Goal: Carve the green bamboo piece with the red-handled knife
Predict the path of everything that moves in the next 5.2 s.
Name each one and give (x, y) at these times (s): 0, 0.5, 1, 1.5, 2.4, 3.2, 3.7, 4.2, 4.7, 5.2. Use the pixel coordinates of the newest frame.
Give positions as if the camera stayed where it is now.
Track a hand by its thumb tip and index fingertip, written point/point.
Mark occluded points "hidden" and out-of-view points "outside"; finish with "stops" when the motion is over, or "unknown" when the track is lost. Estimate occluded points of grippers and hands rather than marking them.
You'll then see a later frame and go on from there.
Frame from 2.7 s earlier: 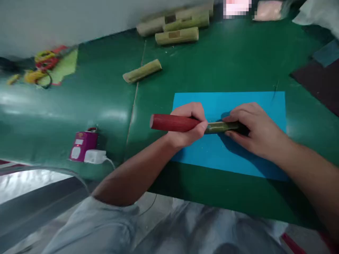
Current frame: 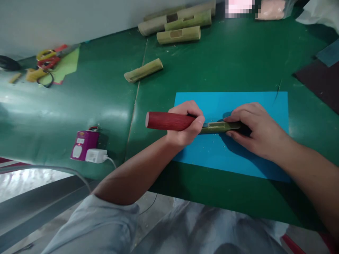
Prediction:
red-handled carving knife: (176, 122) (180, 121) (179, 123) (182, 122) (179, 124) (190, 142) (208, 163) (247, 144) (289, 124) (264, 129)
dark green bamboo piece: (225, 127) (225, 127) (225, 127) (226, 127) (225, 128) (220, 127) (231, 130) (227, 129) (233, 133) (230, 134)
left hand: (206, 118)/(200, 124) (210, 120)/(204, 125) (209, 122)/(205, 125) (211, 121)/(209, 127) (209, 124)/(205, 130) (223, 145)/(211, 107) (239, 158)/(227, 110) (219, 131)/(220, 123) (220, 136)/(227, 111) (220, 136)/(229, 106)
right hand: (226, 130)/(223, 125) (226, 130)/(222, 125) (227, 131)/(223, 125) (227, 130)/(225, 124) (227, 130)/(224, 124) (219, 145)/(215, 131) (225, 151)/(214, 140) unknown

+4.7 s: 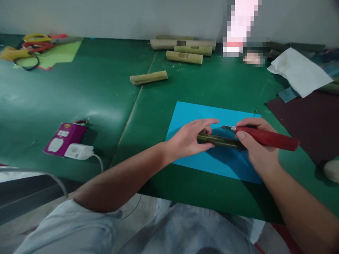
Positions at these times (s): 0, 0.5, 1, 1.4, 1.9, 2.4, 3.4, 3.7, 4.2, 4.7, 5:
red-handled carving knife: (260, 137) (244, 139) (243, 140) (246, 140) (243, 141) (244, 142) (253, 143) (249, 141) (244, 141) (252, 145) (257, 148)
left hand: (211, 143)/(218, 123) (211, 143)/(220, 120) (211, 143)/(219, 122) (210, 142)/(220, 123) (210, 142)/(220, 124) (212, 144)/(214, 139) (211, 142)/(216, 133) stops
right hand: (234, 130)/(236, 125) (220, 140)/(222, 133) (220, 139)/(220, 134) (223, 137)/(221, 136) (220, 139)/(220, 135) (220, 139)/(220, 136) (226, 137)/(229, 139) (224, 136)/(224, 135) (221, 138)/(220, 135) (225, 139)/(226, 140) (229, 140)/(233, 142)

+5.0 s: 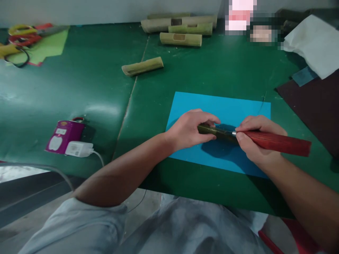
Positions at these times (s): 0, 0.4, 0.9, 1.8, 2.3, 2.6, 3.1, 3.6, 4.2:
red-handled carving knife: (266, 140) (262, 138) (250, 135) (268, 140) (267, 136) (255, 133) (252, 133) (267, 135) (273, 136)
right hand: (234, 132)/(238, 135) (230, 131)/(231, 129) (223, 133)/(223, 128) (233, 131)/(237, 133) (232, 129)/(235, 128) (225, 130)/(226, 126) (224, 130)/(224, 126) (233, 129)/(236, 131) (237, 128)/(240, 132)

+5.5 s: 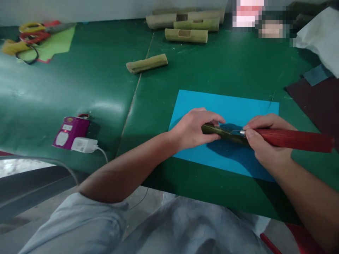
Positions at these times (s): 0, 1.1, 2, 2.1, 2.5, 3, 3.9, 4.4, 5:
red-handled carving knife: (281, 138) (280, 138) (282, 138) (282, 139) (281, 139) (280, 138) (264, 136) (257, 134) (277, 137)
right hand: (241, 129)/(244, 132) (240, 129)/(242, 132) (242, 128)/(244, 132) (241, 129)/(243, 133) (240, 129)/(242, 132) (240, 128)/(243, 131) (231, 130)/(231, 127) (227, 132)/(228, 127) (237, 129)/(241, 133)

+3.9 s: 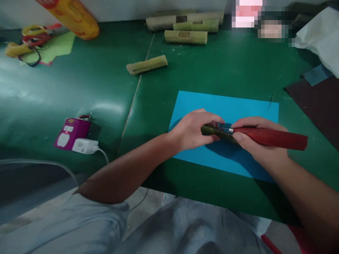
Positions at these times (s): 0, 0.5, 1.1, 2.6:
red-handled carving knife: (264, 137) (257, 135) (276, 138) (259, 135)
right hand: (230, 131)/(231, 128) (227, 133)/(227, 128) (237, 130)/(241, 134) (227, 132)/(227, 128)

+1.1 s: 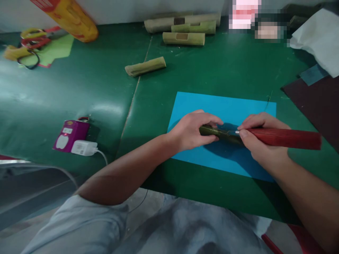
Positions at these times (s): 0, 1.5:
red-handled carving knife: (274, 137) (257, 135)
right hand: (235, 130)/(239, 133) (226, 132)/(225, 128)

